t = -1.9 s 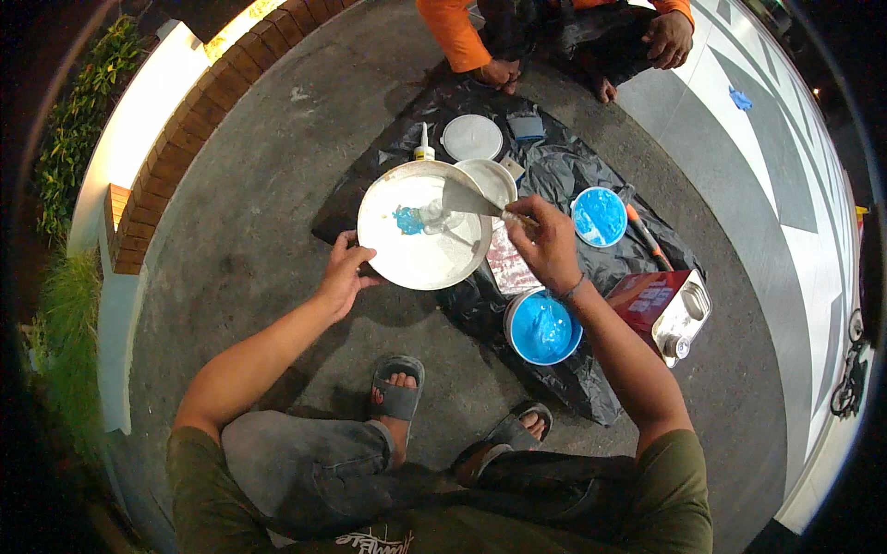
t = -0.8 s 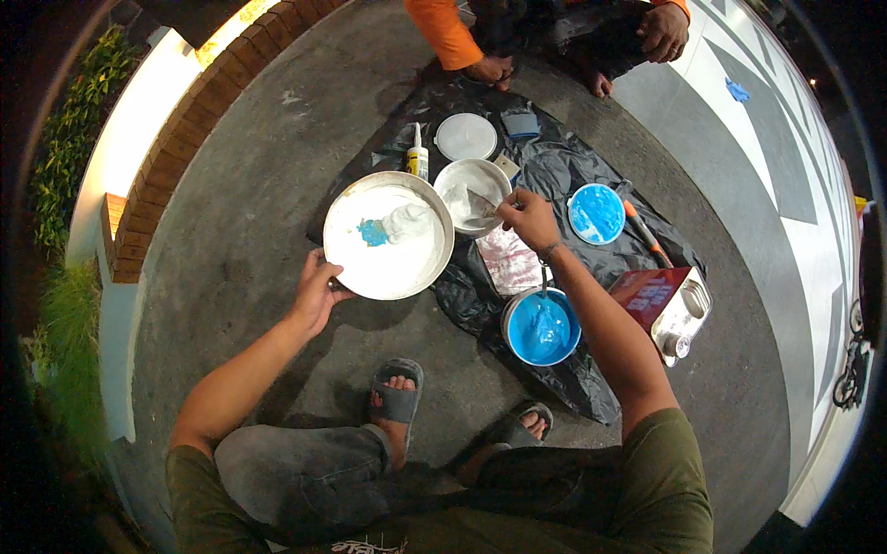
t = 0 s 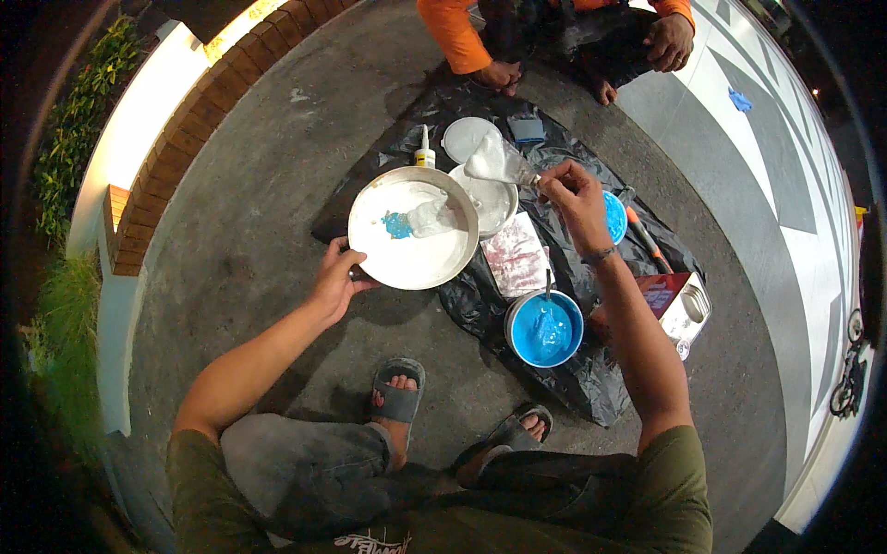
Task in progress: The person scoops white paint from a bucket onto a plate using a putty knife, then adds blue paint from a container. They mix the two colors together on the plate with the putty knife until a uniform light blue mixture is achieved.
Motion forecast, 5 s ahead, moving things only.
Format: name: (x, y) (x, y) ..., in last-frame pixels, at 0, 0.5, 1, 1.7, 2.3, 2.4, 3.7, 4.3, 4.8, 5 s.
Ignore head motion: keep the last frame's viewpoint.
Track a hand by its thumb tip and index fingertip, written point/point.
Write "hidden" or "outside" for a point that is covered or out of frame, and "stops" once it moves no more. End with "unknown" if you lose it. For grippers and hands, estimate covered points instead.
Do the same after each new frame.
round white mixing plate: (413, 229) (426, 220) (428, 219) (426, 220) (423, 221) (422, 219) (409, 242) (429, 307) (439, 311) (442, 308)
wooden-handled putty knife: (528, 176) (489, 226) (491, 222) (490, 224) (507, 212) (496, 218) (576, 218) (579, 346) (538, 356) (561, 350)
left hand: (361, 253)/(358, 242) (373, 245)/(367, 234) (375, 245)/(369, 235) (374, 246)/(367, 234) (372, 246)/(363, 233) (369, 245)/(364, 233) (351, 262)/(352, 240) (373, 315)/(377, 287) (380, 323)/(387, 294) (381, 322)/(387, 293)
right hand: (543, 182)/(542, 183) (506, 240)/(506, 228) (508, 244)/(512, 231) (506, 246)/(513, 233) (521, 226)/(529, 218) (517, 236)/(515, 217) (598, 230)/(588, 215) (587, 360)/(588, 350) (552, 379)/(544, 359) (569, 371)/(567, 357)

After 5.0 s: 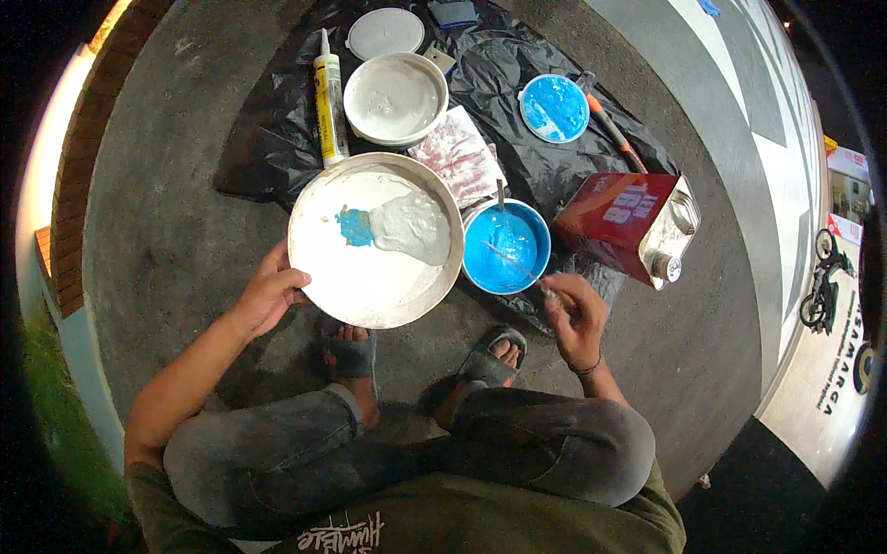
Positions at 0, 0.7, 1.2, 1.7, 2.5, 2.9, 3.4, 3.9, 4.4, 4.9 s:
round white mixing plate: (376, 241) (376, 237) (386, 233) (400, 235) (388, 239) (399, 242) (377, 245) (365, 238) (366, 232) (391, 234)
wooden-handled putty knife: (529, 274) (525, 299) (506, 284) (506, 286) (513, 299) (517, 295) (545, 265) (527, 274) (526, 273) (563, 276)
left hand: (305, 278)/(309, 236) (305, 274)/(311, 232) (314, 272)/(317, 229) (319, 274)/(323, 227) (316, 275)/(318, 234) (321, 275)/(324, 234) (314, 280)/(314, 236) (306, 276)/(304, 236) (305, 271)/(305, 233) (323, 271)/(325, 229)
right hand: (542, 299)/(539, 283) (539, 309)/(537, 301) (518, 309)/(507, 288) (522, 301)/(512, 277) (531, 321)/(519, 301) (528, 309)/(519, 289) (555, 283)/(559, 269) (535, 280)/(537, 272) (536, 278)/(534, 276) (580, 287)/(576, 282)

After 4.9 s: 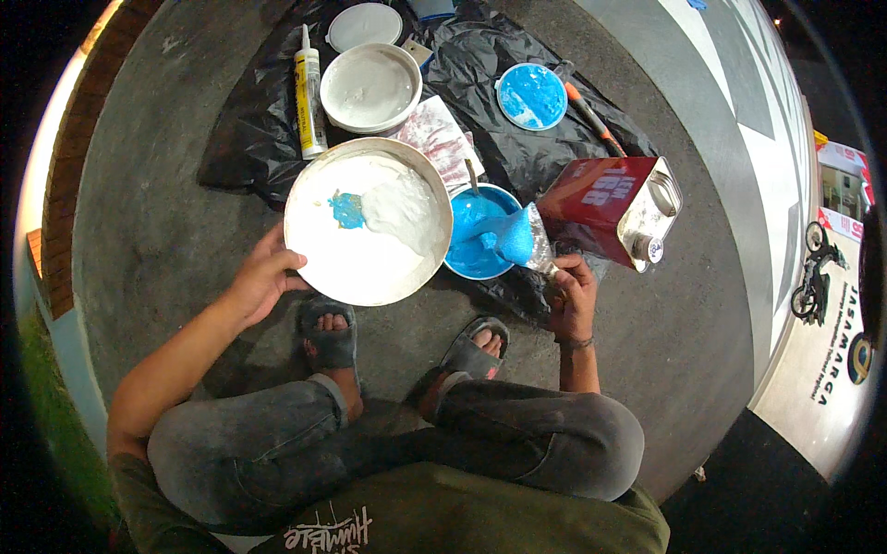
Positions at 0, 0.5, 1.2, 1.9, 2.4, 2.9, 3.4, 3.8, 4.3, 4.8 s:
round white mixing plate: (369, 222) (378, 222) (409, 241) (390, 235) (374, 220) (360, 215) (361, 214) (373, 217) (395, 225) (393, 233)
wooden-handled putty knife: (542, 260) (567, 271) (491, 281) (525, 284) (522, 249) (506, 261) (518, 260) (546, 263) (503, 264) (493, 277)
left hand: (301, 258)/(304, 218) (312, 260)/(314, 218) (334, 267)/(339, 224) (313, 261)/(323, 222) (304, 253)/(309, 211) (294, 252)/(296, 213) (294, 253)/(297, 211) (305, 253)/(309, 212) (323, 257)/(330, 212) (321, 263)/(329, 219)
right hand: (559, 271)/(555, 266) (586, 281)/(582, 273) (505, 305)/(504, 284) (541, 306)/(538, 286) (534, 267)/(538, 253) (517, 266)/(520, 263) (533, 266)/(527, 267) (560, 274)/(556, 269) (524, 288)/(530, 270) (506, 304)/(504, 281)

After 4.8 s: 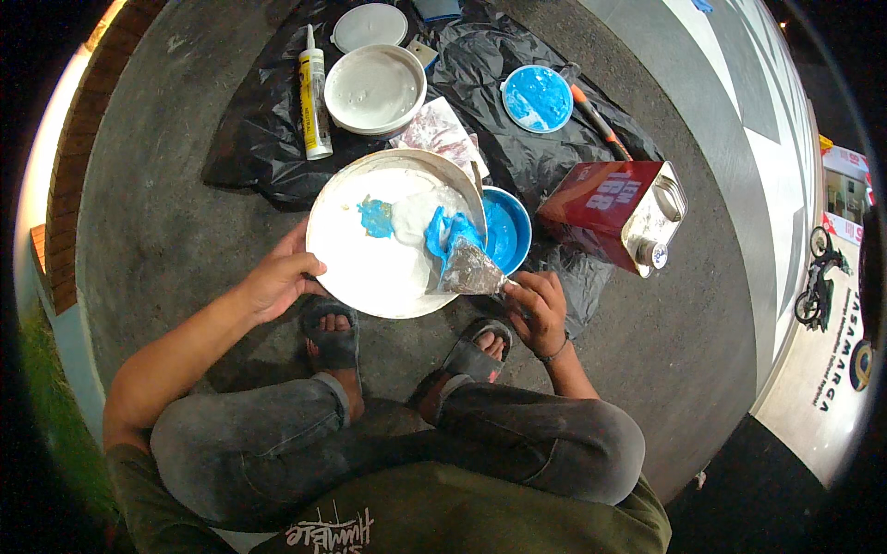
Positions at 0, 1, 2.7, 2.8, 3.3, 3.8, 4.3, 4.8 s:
round white mixing plate: (396, 234) (402, 238) (390, 232) (379, 229) (374, 231) (385, 234) (395, 253) (397, 270)
wooden-handled putty knife: (496, 280) (500, 277) (489, 278) (497, 284) (497, 276) (493, 276) (500, 250) (498, 269)
left hand: (323, 264)/(332, 219) (325, 268)/(335, 223) (314, 270)/(322, 226) (307, 269)/(315, 229) (305, 272)/(311, 230) (304, 275)/(314, 237) (324, 274)/(327, 219) (330, 285)/(337, 241)
right hand: (509, 307)/(507, 284) (509, 302)/(510, 282) (507, 297)/(500, 277) (518, 305)/(512, 283) (514, 298)/(508, 275) (510, 298)/(503, 274) (524, 273)/(519, 247) (517, 286)/(514, 266)

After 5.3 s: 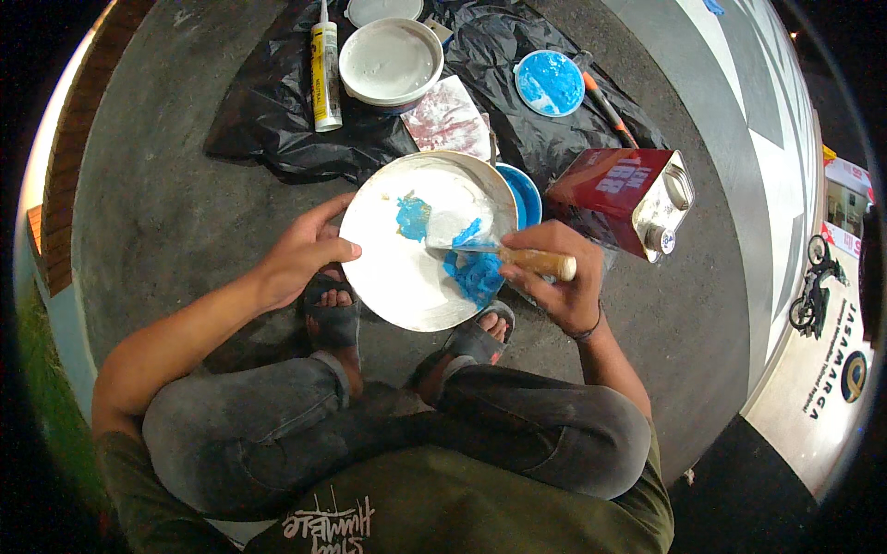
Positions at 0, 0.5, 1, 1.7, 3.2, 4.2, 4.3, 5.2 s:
wooden-handled putty knife: (499, 253) (518, 251) (517, 251) (515, 284) stops
right hand: (503, 273)/(512, 246) (514, 266)/(533, 242) (514, 274)/(529, 247) (513, 293)/(533, 275) (506, 297)/(517, 275) (509, 289)/(527, 270) (507, 295)/(524, 274) (509, 299)/(521, 277)

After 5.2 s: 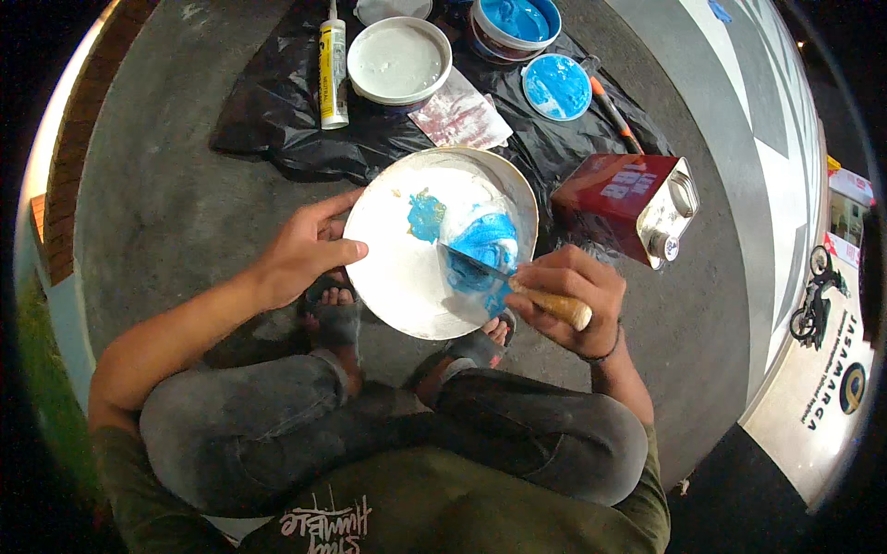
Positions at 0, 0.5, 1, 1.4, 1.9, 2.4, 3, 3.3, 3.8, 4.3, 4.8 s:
round white mixing plate: (441, 242) (445, 243) (446, 237) (417, 245) (422, 245) (464, 230) (476, 233) (482, 234) (482, 233) (473, 234) (445, 226)
wooden-handled putty knife: (513, 284) (511, 280) (526, 261) (482, 277) (493, 276) (527, 250) (525, 253) (525, 252) (525, 259) (510, 268) (524, 253)
left hand: (362, 250)/(374, 207) (368, 256)/(375, 209) (368, 244)/(374, 190) (360, 248)/(365, 211) (365, 230)/(377, 196) (417, 233)/(401, 215) (455, 250)/(422, 219) (469, 259)/(428, 222) (469, 251)/(424, 214) (447, 248)/(416, 220) (418, 235)/(394, 207)
right hand: (511, 301)/(524, 279) (502, 297)/(516, 281) (516, 278)/(534, 259) (501, 298)/(496, 273) (508, 298)/(513, 277) (532, 272)/(533, 253) (525, 269)/(529, 262) (528, 262)/(532, 255) (525, 268)/(529, 264) (513, 275)/(516, 269) (516, 264)/(531, 243)

